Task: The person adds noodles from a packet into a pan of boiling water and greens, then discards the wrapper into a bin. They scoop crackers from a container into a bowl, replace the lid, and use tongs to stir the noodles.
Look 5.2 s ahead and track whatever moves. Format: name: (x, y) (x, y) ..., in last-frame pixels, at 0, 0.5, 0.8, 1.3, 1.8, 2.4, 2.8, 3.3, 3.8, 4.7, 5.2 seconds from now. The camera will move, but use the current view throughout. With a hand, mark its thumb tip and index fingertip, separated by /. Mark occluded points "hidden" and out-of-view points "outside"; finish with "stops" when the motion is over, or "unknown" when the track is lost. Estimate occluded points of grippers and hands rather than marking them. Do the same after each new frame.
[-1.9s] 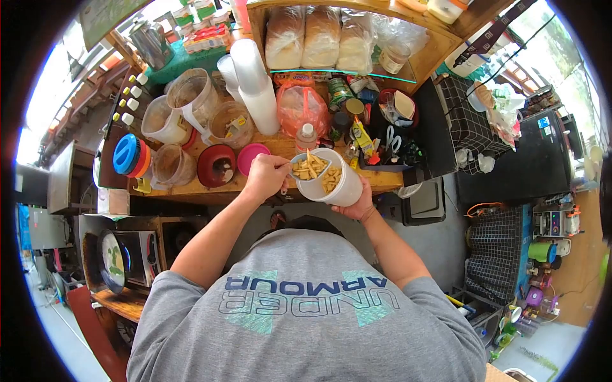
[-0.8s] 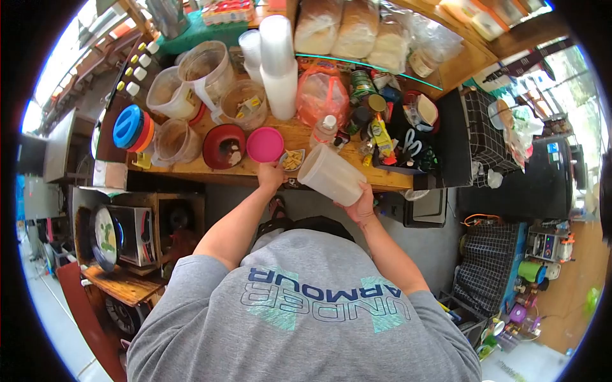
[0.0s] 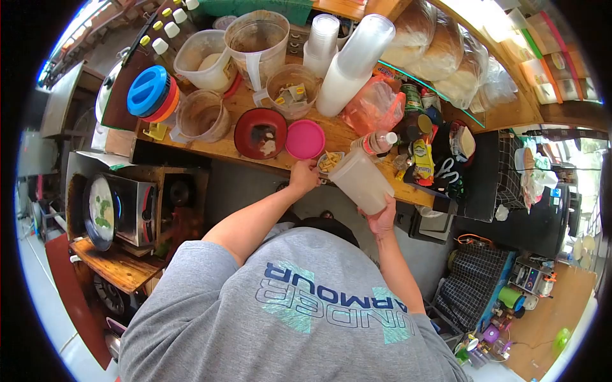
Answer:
translucent plastic cracker container: (361, 180) (362, 180) (361, 180) (361, 179) (362, 181) (362, 181) (364, 182) (370, 188) (373, 206) (364, 186) (360, 184)
left hand: (318, 168)/(319, 165) (317, 168)/(319, 165) (319, 168)/(319, 165) (318, 166)/(319, 164) (317, 166)/(319, 165) (318, 167)/(320, 165) (318, 166)/(318, 164) (321, 151)/(321, 150) (337, 141)/(336, 140) (306, 174)/(301, 170) (293, 178)/(289, 172)
right hand: (389, 193)/(375, 184) (388, 192)/(375, 184) (387, 192)/(376, 185) (388, 191)/(376, 183) (389, 192)/(377, 184) (390, 192)/(377, 185) (391, 194)/(378, 186) (398, 207)/(382, 194) (401, 227)/(383, 211) (388, 200)/(376, 190) (385, 197)/(374, 189)

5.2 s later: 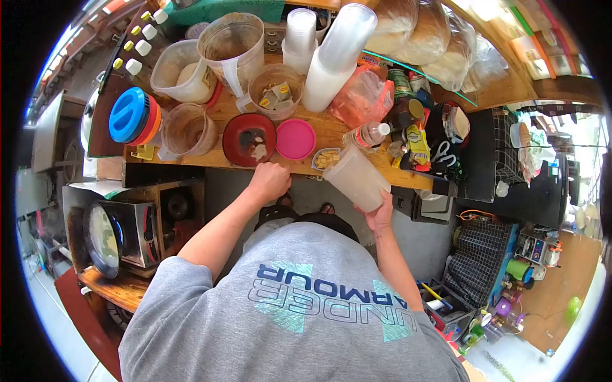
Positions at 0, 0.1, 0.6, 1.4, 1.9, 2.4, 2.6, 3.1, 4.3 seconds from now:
translucent plastic cracker container: (357, 178) (356, 178) (357, 182) (403, 198) (370, 189) (327, 216) (302, 233) (184, 280) (168, 337)
pink round lid: (295, 138) (295, 138) (295, 138) (375, 176) (379, 218) (319, 271) (285, 299) (161, 335) outside
left hand: (288, 181)/(284, 176) (288, 179)/(284, 173) (292, 162)/(294, 158) (352, 197)/(357, 197) (388, 233)/(378, 223) (342, 296)/(293, 261) (313, 324)/(249, 296) (177, 348)/(139, 342) outside
right hand: (384, 189)/(371, 181) (383, 190)/(370, 182) (386, 194)/(370, 185) (420, 202)/(399, 187) (413, 193)/(386, 186) (356, 212)/(326, 220) (322, 232)/(291, 240) (180, 292)/(174, 290) (142, 342)/(155, 345)

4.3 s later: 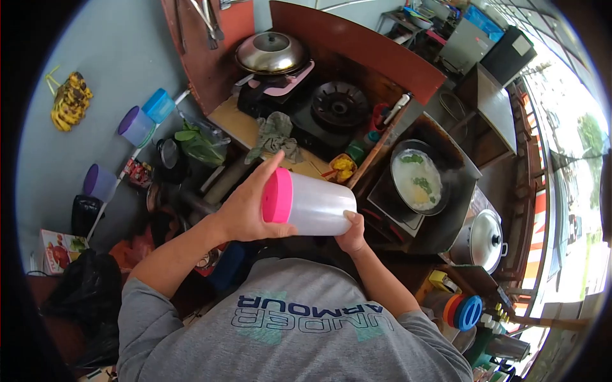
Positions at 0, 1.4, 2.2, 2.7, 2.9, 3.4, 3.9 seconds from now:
translucent plastic cracker container: (316, 203) (221, 106) stops
pink round lid: (276, 196) (217, 88) (216, 93) stops
long steel tongs: (194, 21) (194, 21) (192, 9) (184, 16) (218, 30) (318, 115) (402, 207)
left hand: (289, 234)/(285, 158) (215, 91)/(222, 80) (182, 1)/(179, 2) (171, 3)/(169, 5) (176, 37)/(173, 39) (254, 124)/(260, 105) (372, 213)/(377, 203)
right hand: (353, 203)/(329, 194) (305, 169)/(294, 176) (307, 176)/(299, 182) (295, 167)/(287, 174) (254, 133)/(254, 134) (290, 99)/(279, 107) (394, 251)/(386, 244)

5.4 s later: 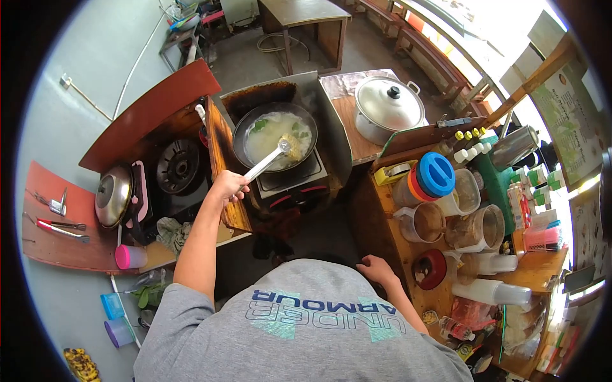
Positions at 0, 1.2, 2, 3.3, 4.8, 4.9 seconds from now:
long steel tongs: (263, 164) (268, 162) (252, 137) (277, 130) stops
clump of yellow noodles: (293, 147) (291, 151) (293, 154) (273, 149) (266, 150) (277, 151)
left hand: (248, 178)/(249, 185) (258, 176)/(254, 175) (242, 153)/(237, 152) (252, 127)/(254, 118) (248, 122)/(258, 112) (250, 120)/(257, 114)
right hand: (359, 266)/(365, 260) (379, 296)/(383, 295) (386, 290)/(390, 288) (331, 332)/(331, 335) (323, 334)/(322, 335) (319, 339)/(319, 340)

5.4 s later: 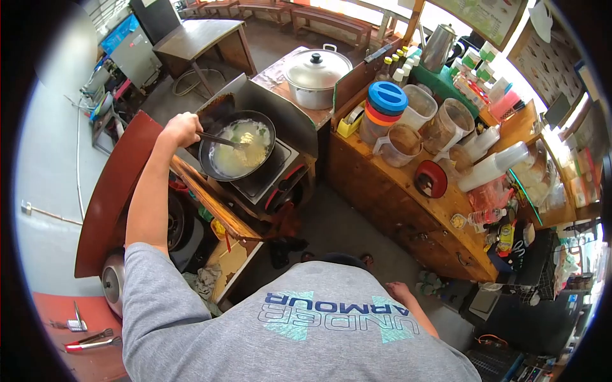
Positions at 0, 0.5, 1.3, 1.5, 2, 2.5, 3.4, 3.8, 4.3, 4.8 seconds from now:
long steel tongs: (218, 139) (195, 138) (231, 158) (224, 167) (206, 173) (205, 177) (201, 164) (196, 170) (215, 166) (198, 175)
clump of yellow noodles: (245, 144) (225, 145) (240, 165) (240, 164) (236, 164) (235, 162) (228, 156) (224, 158) (231, 152) (224, 158)
left hand: (195, 141)/(199, 133) (166, 141)/(171, 132) (212, 167)/(208, 161) (207, 178)/(202, 173) (196, 187)/(191, 185) (193, 188)/(185, 183) (182, 180)/(182, 177) (184, 181)/(183, 181) (203, 182)/(199, 181) (188, 189)/(188, 189)
right hand: (386, 285)/(387, 289) (402, 282)/(402, 283) (405, 291)/(406, 292) (402, 287)/(402, 289) (383, 273)/(383, 276) (380, 272)/(380, 273) (381, 276)/(382, 278) (381, 274)/(382, 277) (381, 277)/(383, 278) (382, 281)/(383, 283)

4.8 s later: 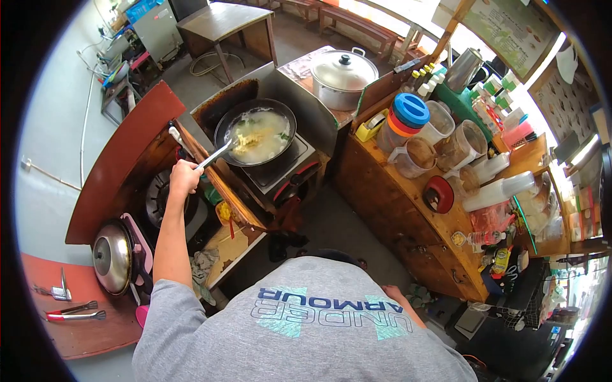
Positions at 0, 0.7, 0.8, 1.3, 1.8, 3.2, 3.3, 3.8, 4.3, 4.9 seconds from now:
long steel tongs: (215, 156) (225, 147) (220, 143) (229, 139) (223, 153) (235, 176) (225, 172) (133, 264) (79, 270) (63, 309)
left hand: (203, 168)/(202, 168) (217, 156)/(215, 155) (210, 156)/(208, 156) (213, 154)/(212, 153) (206, 165)/(204, 162) (242, 205)/(229, 206) (233, 204)/(232, 209) (181, 286)/(171, 266) (105, 309)/(99, 309) unknown
right hand: (379, 287)/(380, 289) (378, 282)/(378, 284) (379, 283)/(379, 287) (378, 284)/(377, 286) (378, 286)/(379, 288) (415, 272)/(418, 276) (414, 271)/(414, 276) (407, 252)/(407, 253) (371, 250)/(373, 250) (297, 248)/(300, 248)

